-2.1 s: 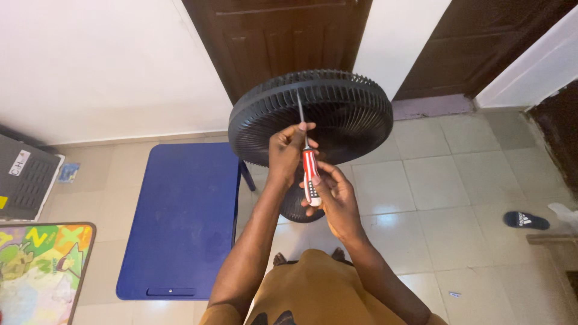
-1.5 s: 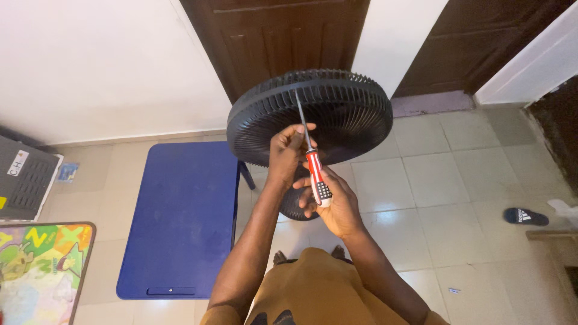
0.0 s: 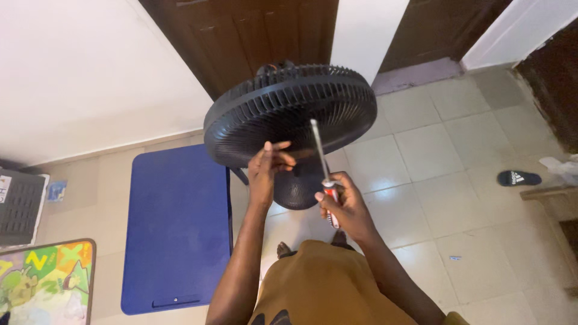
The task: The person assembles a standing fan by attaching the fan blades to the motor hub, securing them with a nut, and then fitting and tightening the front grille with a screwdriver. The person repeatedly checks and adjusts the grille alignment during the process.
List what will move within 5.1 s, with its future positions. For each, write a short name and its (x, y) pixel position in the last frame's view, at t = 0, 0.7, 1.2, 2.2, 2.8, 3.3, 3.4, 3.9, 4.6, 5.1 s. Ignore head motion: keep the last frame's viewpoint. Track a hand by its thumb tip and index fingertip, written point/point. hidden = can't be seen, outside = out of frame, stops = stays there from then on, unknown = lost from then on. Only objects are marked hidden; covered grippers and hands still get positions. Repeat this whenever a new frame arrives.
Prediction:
screwdriver with stars-and-stripes handle: (326, 176) (388, 121) (378, 136) (381, 142) (385, 188) (394, 159) (393, 158) (388, 155) (388, 153) (381, 156)
black standing fan: (290, 122) (293, 120) (290, 120) (293, 113) (293, 113) (287, 111) (282, 109) (277, 113) (285, 111) (285, 111)
left hand: (264, 146)/(285, 146) (202, 154)/(210, 149) (209, 137)/(227, 127) (235, 173)/(241, 173) (391, 174)/(395, 164) (367, 114)/(385, 88) (360, 119)/(380, 91) (360, 126)/(375, 98) (382, 143)/(388, 135) (374, 146)/(373, 139)
right hand: (318, 195)/(325, 184) (364, 132)/(385, 97) (357, 133)/(366, 98) (363, 144)/(383, 121) (380, 196)/(385, 181) (393, 174)/(399, 156) (392, 174)/(398, 155) (388, 174)/(392, 155) (385, 171)/(393, 152) (380, 170)/(390, 151)

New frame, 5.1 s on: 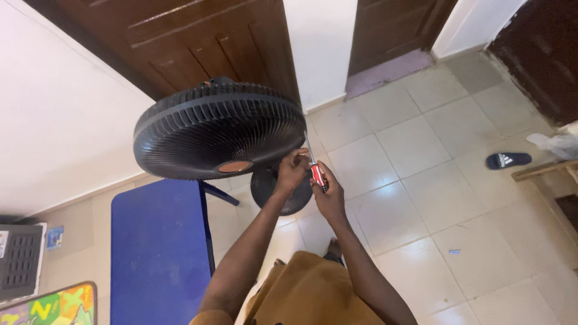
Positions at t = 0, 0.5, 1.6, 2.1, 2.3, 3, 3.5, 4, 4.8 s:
left hand: (307, 157)/(308, 150) (307, 150)/(309, 148) (306, 143)/(307, 144) (300, 144)/(306, 139) (303, 143)/(306, 141) stops
right hand: (312, 181)/(318, 160) (315, 180)/(316, 164) (316, 177)/(311, 177) (308, 180)/(314, 168) (307, 180)/(311, 166) (310, 181)/(319, 168) (307, 185)/(321, 165) (312, 179)/(312, 169) (316, 176)/(309, 170)

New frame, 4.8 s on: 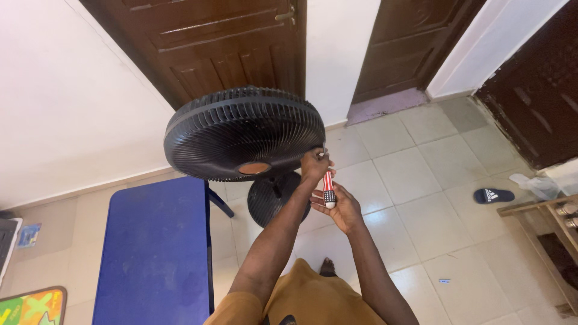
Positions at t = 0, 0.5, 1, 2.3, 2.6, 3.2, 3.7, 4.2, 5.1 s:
screwdriver with stars-and-stripes handle: (328, 180) (328, 180) (328, 181) (267, 219) (207, 267) (165, 309) (153, 297) (154, 297) (157, 304)
left hand: (328, 154)/(327, 151) (328, 154)/(328, 152) (329, 154)/(329, 153) (277, 236)/(269, 221) (221, 276)/(207, 270) (177, 308)/(169, 306) (164, 296)/(158, 294) (165, 299)/(159, 297) (170, 265)/(161, 265)
right hand: (337, 185)/(328, 179) (332, 189)/(330, 180) (333, 187)/(333, 178) (279, 239)/(275, 230) (232, 283)/(219, 269) (184, 310)/(178, 303) (165, 298)/(161, 294) (166, 296)/(162, 292) (215, 251)/(216, 244)

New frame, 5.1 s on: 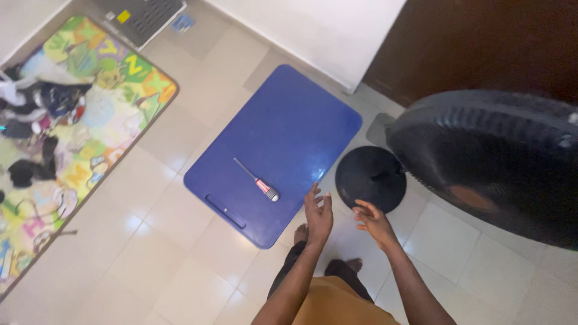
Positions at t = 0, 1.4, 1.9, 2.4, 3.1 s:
left hand: (328, 194)/(316, 182) (547, 208)/(539, 146) (540, 214)/(525, 148) (534, 211)/(525, 146) (515, 205)/(518, 145)
right hand: (358, 211)/(357, 202) outside outside outside outside

